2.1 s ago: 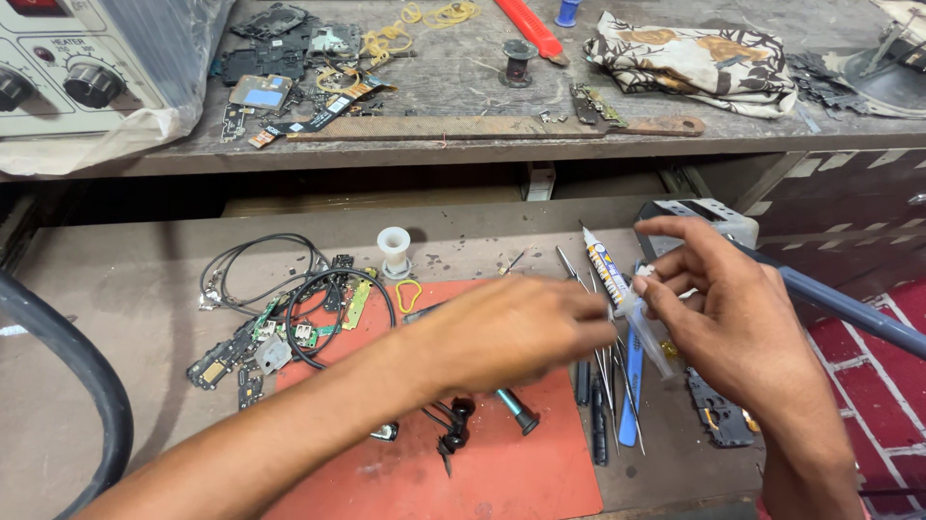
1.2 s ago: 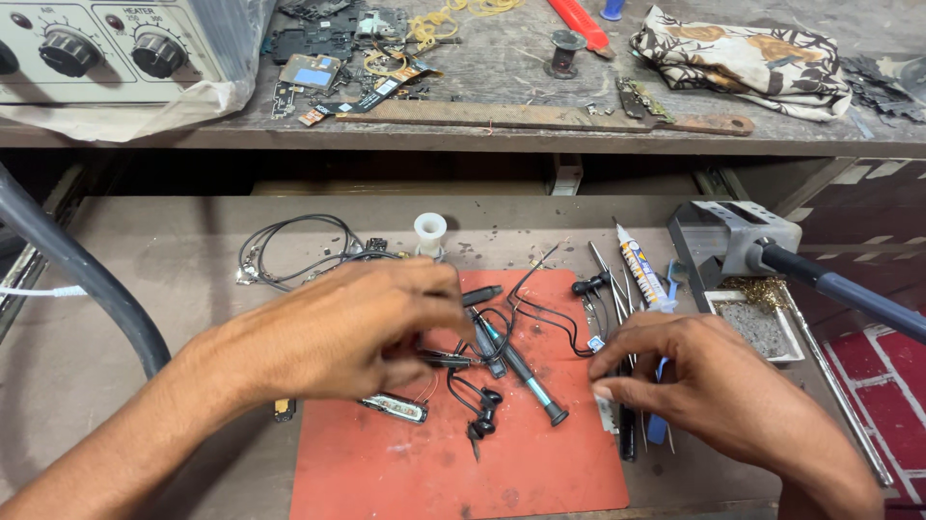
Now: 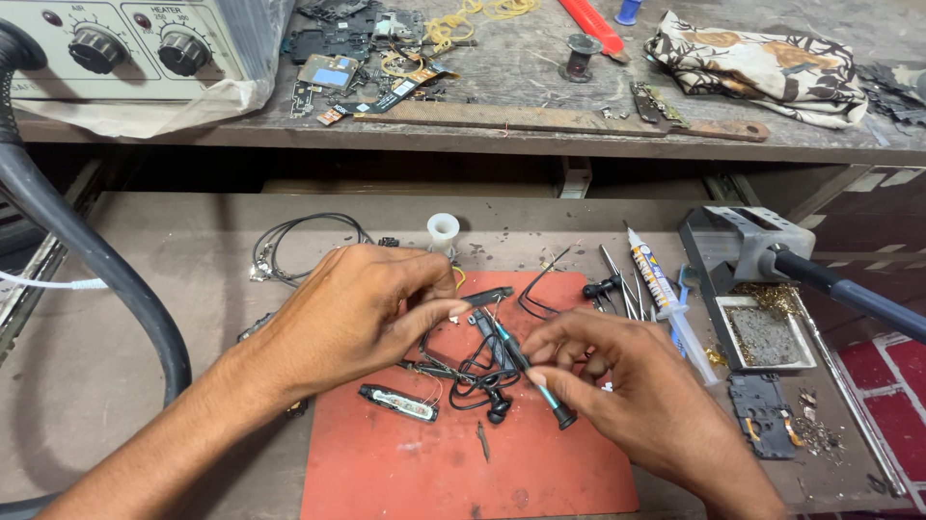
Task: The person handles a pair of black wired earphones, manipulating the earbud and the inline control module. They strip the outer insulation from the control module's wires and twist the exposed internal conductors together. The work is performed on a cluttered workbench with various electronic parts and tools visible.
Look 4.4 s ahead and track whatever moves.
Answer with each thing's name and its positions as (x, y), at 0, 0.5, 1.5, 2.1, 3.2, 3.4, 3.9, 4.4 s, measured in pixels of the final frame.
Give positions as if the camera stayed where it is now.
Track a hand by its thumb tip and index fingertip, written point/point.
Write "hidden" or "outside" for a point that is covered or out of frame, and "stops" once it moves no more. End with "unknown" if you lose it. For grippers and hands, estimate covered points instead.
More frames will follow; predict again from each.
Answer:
single black earbud with loose wire: (530, 296) (530, 296) (530, 296) (530, 296) (584, 255) (580, 251) (563, 245) (550, 247)
left hand: (451, 311)/(429, 304) (392, 379)/(435, 384) (398, 380)/(439, 374) (426, 372)/(449, 351) (522, 265)/(517, 260) (515, 266)/(508, 264) (478, 268)/(494, 255) (501, 271)/(513, 257)
right hand: (535, 375)/(530, 353) (553, 315)/(553, 311) (606, 284)/(607, 267) (565, 334)/(586, 290) (628, 281)/(622, 268) (631, 272)/(630, 256) (637, 293)/(606, 272) (564, 308)/(572, 265)

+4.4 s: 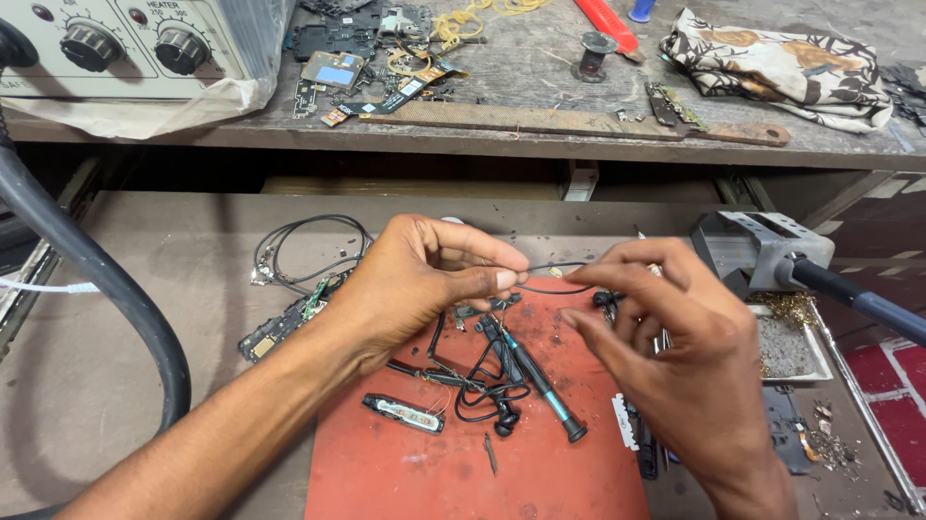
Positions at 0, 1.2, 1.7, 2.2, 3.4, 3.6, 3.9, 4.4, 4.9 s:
single black earbud with loose wire: (564, 266) (565, 294) (529, 317) (528, 304) (535, 333) (534, 341) (537, 355) (548, 365) (542, 371)
left hand: (508, 280)/(520, 265) (530, 300)/(533, 269) (525, 287)/(525, 284) (525, 285)/(532, 271) (513, 300)/(521, 294) (508, 304)/(517, 297) (522, 296)/(529, 300) (520, 292)/(533, 296) (515, 320)/(513, 275)
right hand: (573, 320)/(582, 276) (589, 308)/(580, 285) (571, 334)/(577, 274) (558, 309)/(548, 267) (565, 299)/(555, 288) (563, 301)/(554, 291) (556, 312)/(547, 304) stops

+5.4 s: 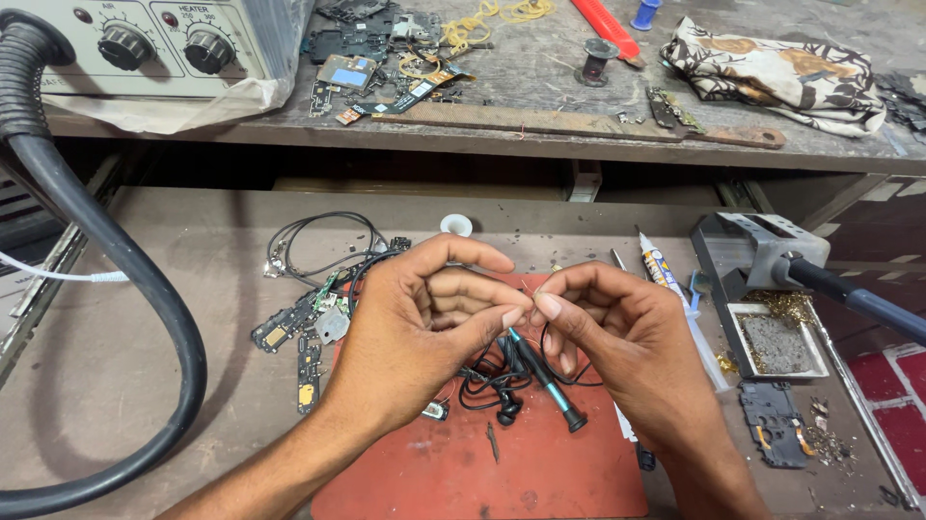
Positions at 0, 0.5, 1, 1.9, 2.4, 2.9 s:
single black earbud with loose wire: (544, 338) (546, 340) (540, 341) (569, 348) (566, 332) (567, 338)
black wired earphones with opened control module: (472, 376) (472, 376) (464, 374) (448, 367) (480, 319) (503, 304)
left hand: (507, 310)/(507, 268) (420, 373)/(433, 350) (423, 394)/(449, 390) (413, 369)/(450, 332) (444, 328)/(468, 303) (467, 319)/(489, 288)
right hand: (549, 303)/(539, 302) (553, 302)/(543, 304) (551, 304)/(540, 303) (556, 315)/(558, 302) (565, 304)/(570, 282) (570, 305)/(584, 277)

